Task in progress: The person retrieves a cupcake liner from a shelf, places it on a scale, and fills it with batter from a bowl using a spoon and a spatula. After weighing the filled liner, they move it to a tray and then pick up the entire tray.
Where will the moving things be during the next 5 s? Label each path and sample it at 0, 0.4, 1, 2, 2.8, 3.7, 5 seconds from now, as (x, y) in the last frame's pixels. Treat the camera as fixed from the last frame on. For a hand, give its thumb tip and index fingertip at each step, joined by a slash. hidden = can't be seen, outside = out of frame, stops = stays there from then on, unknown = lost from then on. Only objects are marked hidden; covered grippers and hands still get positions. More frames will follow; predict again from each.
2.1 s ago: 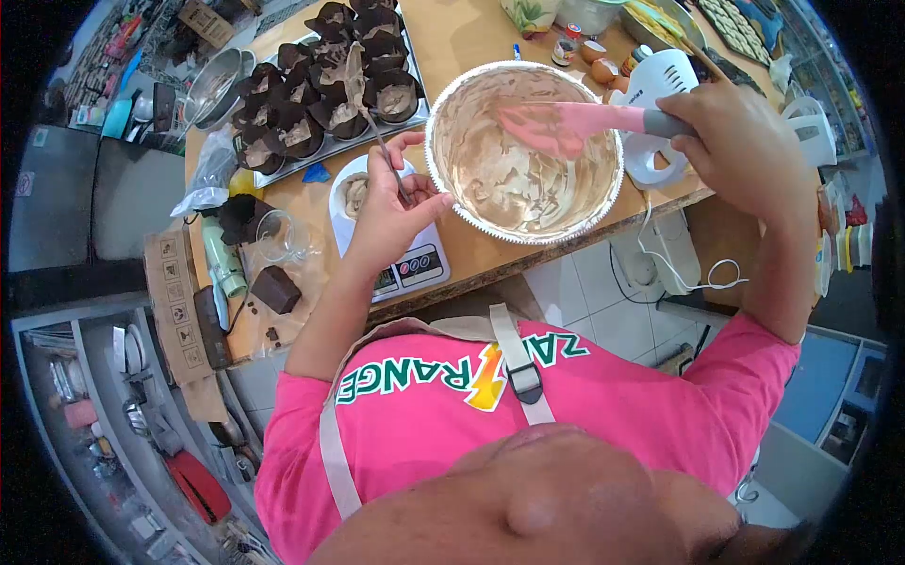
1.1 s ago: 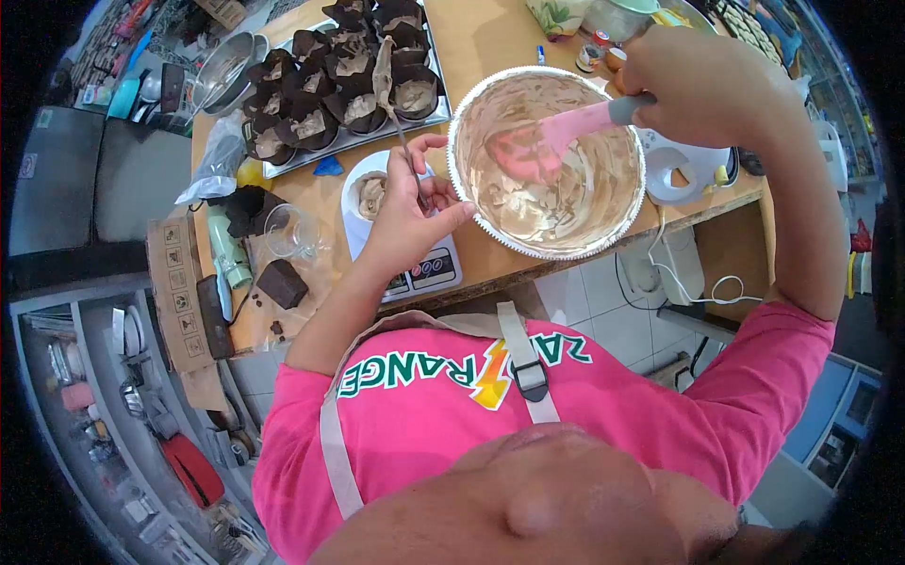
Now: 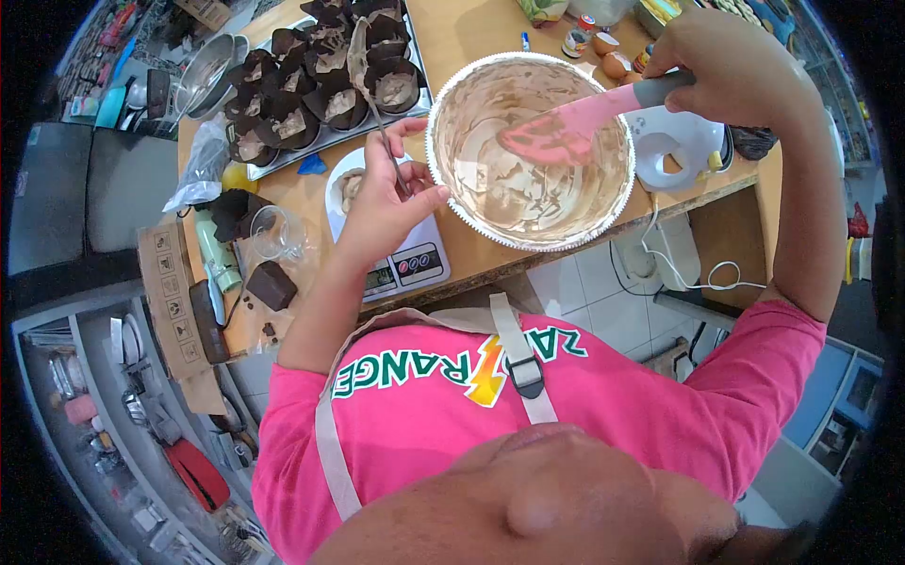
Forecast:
pink spatula with grey handle: (594, 113) (570, 138) (613, 111) (628, 122) (602, 137) (603, 147) (590, 151)
metal spoon: (375, 113) (375, 85) (372, 120) (372, 122) (373, 104) (361, 101) (366, 85)
white mixing bowl: (530, 151) (537, 153) (547, 141) (543, 143) (541, 147) (541, 158) (532, 179)
left hand: (449, 187)/(404, 147) (438, 153)/(408, 119) (461, 165)/(413, 142) (474, 177)/(423, 143) (457, 168)/(415, 133) (446, 157)/(403, 127) (434, 161)/(395, 128)
right hand: (690, 106)/(682, 89) (664, 122)/(643, 90) (719, 121)/(694, 86) (706, 197)/(704, 164) (677, 199)/(675, 168) (686, 211)/(684, 180) (689, 206)/(677, 176)

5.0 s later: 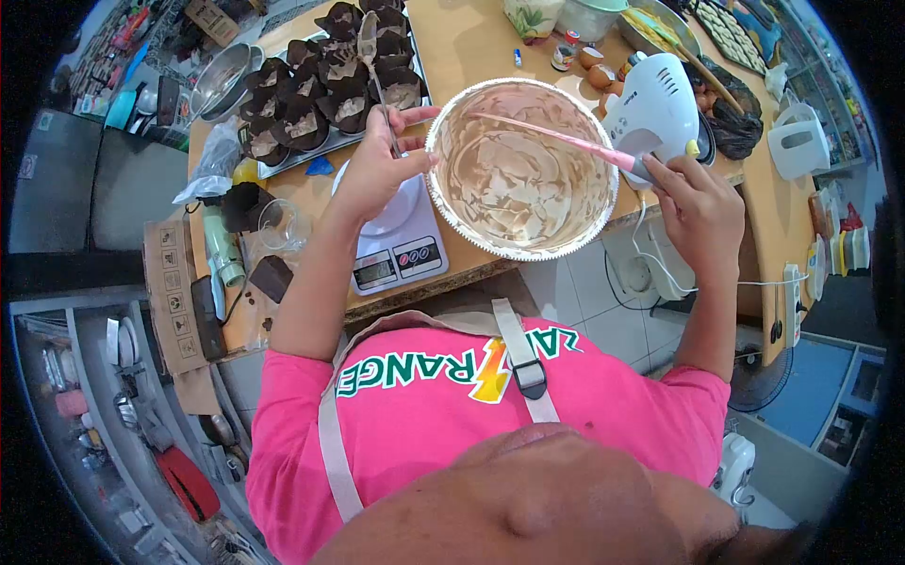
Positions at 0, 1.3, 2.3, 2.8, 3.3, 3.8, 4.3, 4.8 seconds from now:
pink spatula with grey handle: (573, 141) (553, 159) (572, 148) (537, 145) (523, 160) (571, 153) (566, 160) (549, 161)
metal spoon: (378, 85) (375, 90) (360, 126) (359, 124) (386, 98) (352, 117) (359, 146) (370, 125)
white mixing bowl: (522, 168) (520, 177) (519, 177) (518, 179) (520, 192) stops
left hand: (435, 153)/(401, 123) (430, 163)/(395, 132) (439, 191)/(395, 162) (436, 194)/(395, 162) (428, 169)/(402, 136) (424, 171)/(384, 148) (443, 219)/(397, 183) (437, 206)/(397, 166)
right hand: (667, 185)/(653, 157) (648, 176)/(623, 159) (656, 138)/(652, 120) (624, 121)/(621, 103) (596, 133)/(592, 108) (681, 153)/(660, 139) (666, 177)/(650, 165) (652, 166)/(634, 155)

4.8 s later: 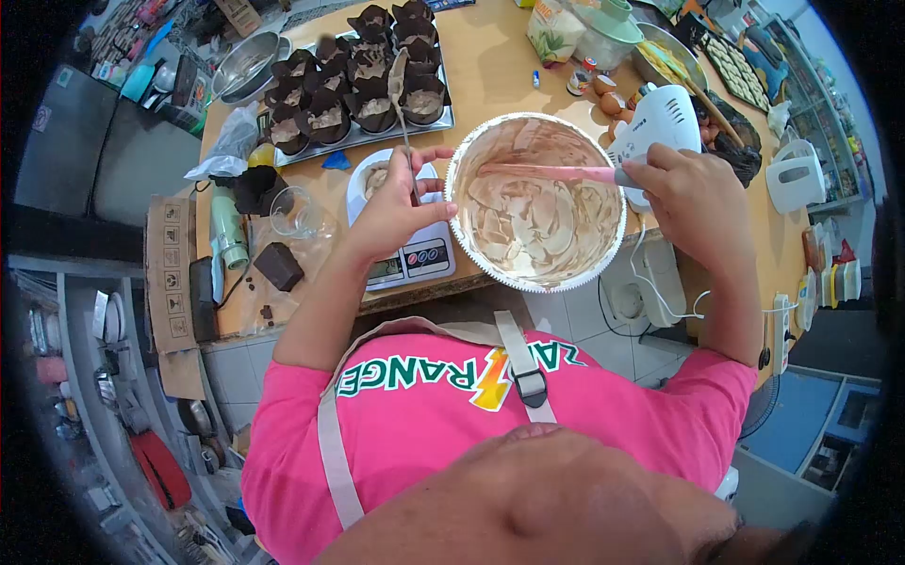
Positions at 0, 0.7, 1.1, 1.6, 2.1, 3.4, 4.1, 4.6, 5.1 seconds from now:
pink spatula with grey handle: (566, 172) (596, 176) (578, 176) (614, 192) (547, 155) (522, 185) (482, 120) (456, 141) (462, 142)
metal spoon: (402, 121) (384, 125) (381, 127) (287, 146) (352, 229) (359, 200) (340, 212) (333, 214) (294, 217)
left hand: (457, 205)/(423, 164) (448, 196)/(410, 163) (460, 222)/(414, 177) (288, 185)/(312, 196) (322, 268)/(326, 265) (332, 232)/(339, 236) (313, 238)/(309, 234) (303, 238)/(299, 234) (270, 250)/(265, 243)
right hand: (659, 184)/(643, 173) (680, 186)/(665, 162) (661, 175)/(651, 158) (697, 234)/(686, 200) (636, 214)/(625, 179) (616, 228)/(599, 187) (579, 166)/(562, 116) (546, 182)/(522, 135) (549, 186)/(532, 144)

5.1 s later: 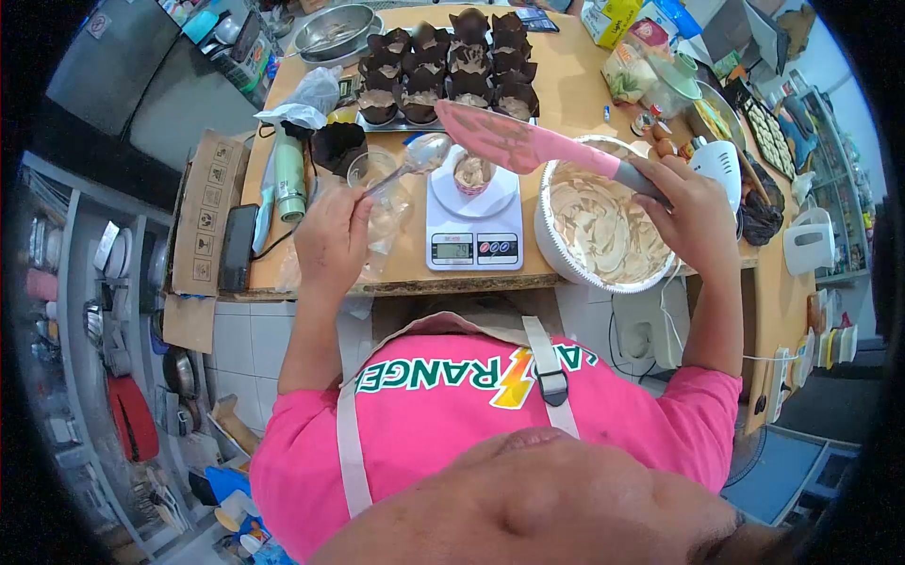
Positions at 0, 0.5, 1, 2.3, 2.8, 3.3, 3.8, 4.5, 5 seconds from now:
pink spatula with grey handle: (559, 150) (549, 170) (544, 181) (688, 200) (649, 207) (645, 133) stops
metal spoon: (396, 174) (405, 142) (427, 157) (431, 144) (541, 199) (577, 102) stops
white mixing bowl: (608, 216) (608, 216) (608, 216) (608, 216) (608, 216) (597, 207) (609, 105) stops
small pink patterned cupcake liner: (474, 175) (474, 175) (474, 175) (474, 175) (474, 175) (474, 175) (474, 175) (469, 170) outside
left hand: (367, 197)/(361, 190) (363, 161)/(370, 165) (395, 162)/(395, 173) (411, 162)/(415, 150) (551, 193)/(561, 161) (508, 221)/(517, 233) (490, 230)/(491, 195) (423, 233)/(409, 196) (425, 243)/(402, 215)
right hand: (643, 198)/(638, 160) (660, 201)/(637, 172) (656, 206)/(631, 177) (745, 261)/(761, 231) (705, 233)/(710, 208) (614, 301)/(623, 297) (564, 272)/(571, 263) (480, 179)/(452, 149) (424, 4)/outside

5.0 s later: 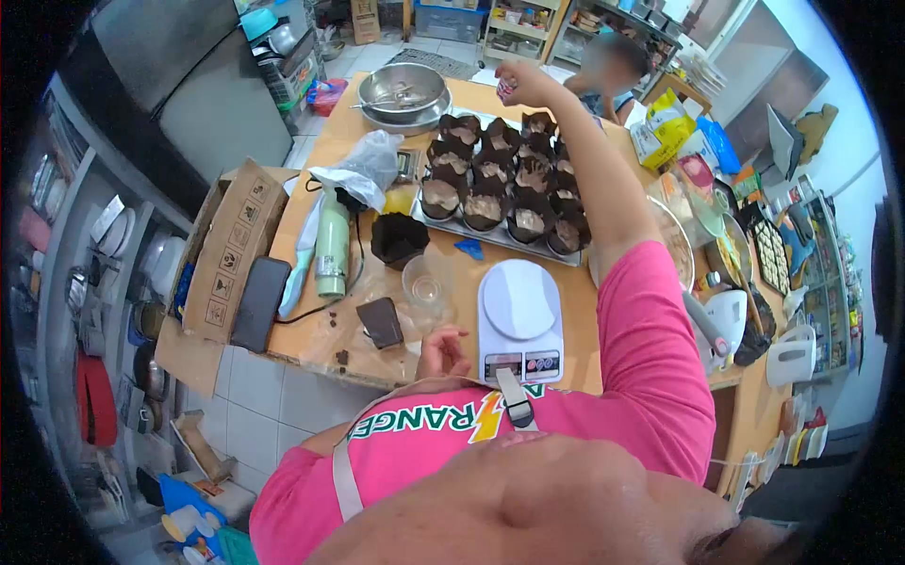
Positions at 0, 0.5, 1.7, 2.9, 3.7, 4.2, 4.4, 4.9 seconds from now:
white mixing bowl: (662, 251) (662, 251) (662, 251) (651, 250) (642, 204) stops
white digital kitchen scale: (520, 321) (520, 321) (520, 321) (520, 321) (521, 327) (630, 333) (642, 333) (642, 335)
left hand: (471, 361)/(452, 328) (472, 356)/(449, 329) (470, 355)/(447, 330) (476, 362)/(459, 337) (495, 356)/(478, 321) (576, 370)/(582, 320) (501, 314)/(494, 264) (451, 297)/(439, 248)
right hand: (507, 99)/(498, 72) (497, 117)/(491, 111) (495, 119)/(488, 115) (623, 304)/(623, 290) (580, 283)/(582, 264) (646, 346)/(674, 324) (613, 336)/(631, 307) (568, 253)/(572, 238)

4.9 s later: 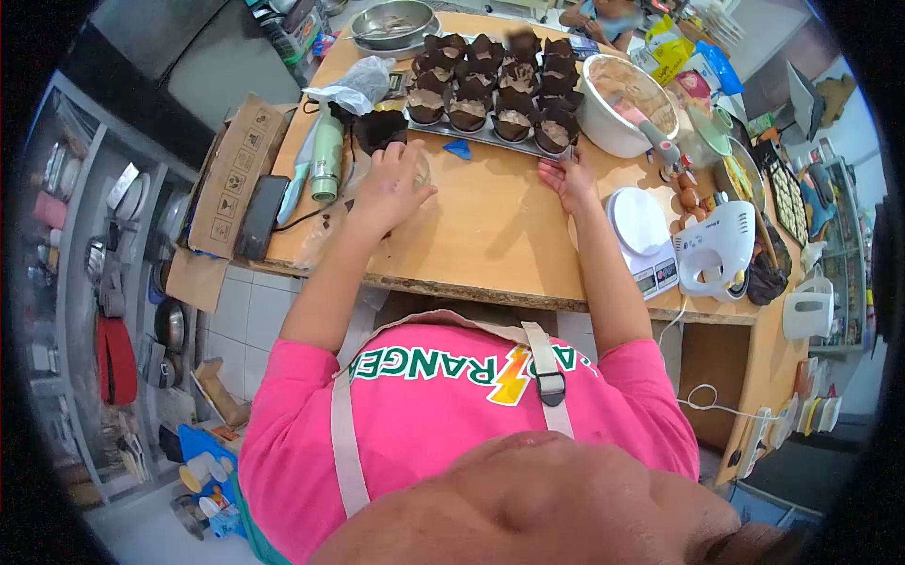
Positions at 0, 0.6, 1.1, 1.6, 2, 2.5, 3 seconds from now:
metal muffin tray with brown liners: (493, 93) (491, 123) (487, 164) (491, 192) (505, 204) (515, 207) (524, 199)
clear glass cup: (410, 172) (334, 88) (428, 27) (482, 52) stops
left hand: (432, 187)/(418, 139) (358, 99)/(330, 50) (440, 42)/(437, 4) (488, 67)/(492, 35) (498, 70)/(491, 32) (422, 221)/(400, 155) (419, 252)/(403, 223)
right hand: (559, 155)/(564, 143) (564, 197)/(566, 181) (568, 248)/(572, 232) (570, 284)/(577, 270) (582, 302)/(588, 289) (596, 303)/(600, 289) (609, 285)/(609, 272)

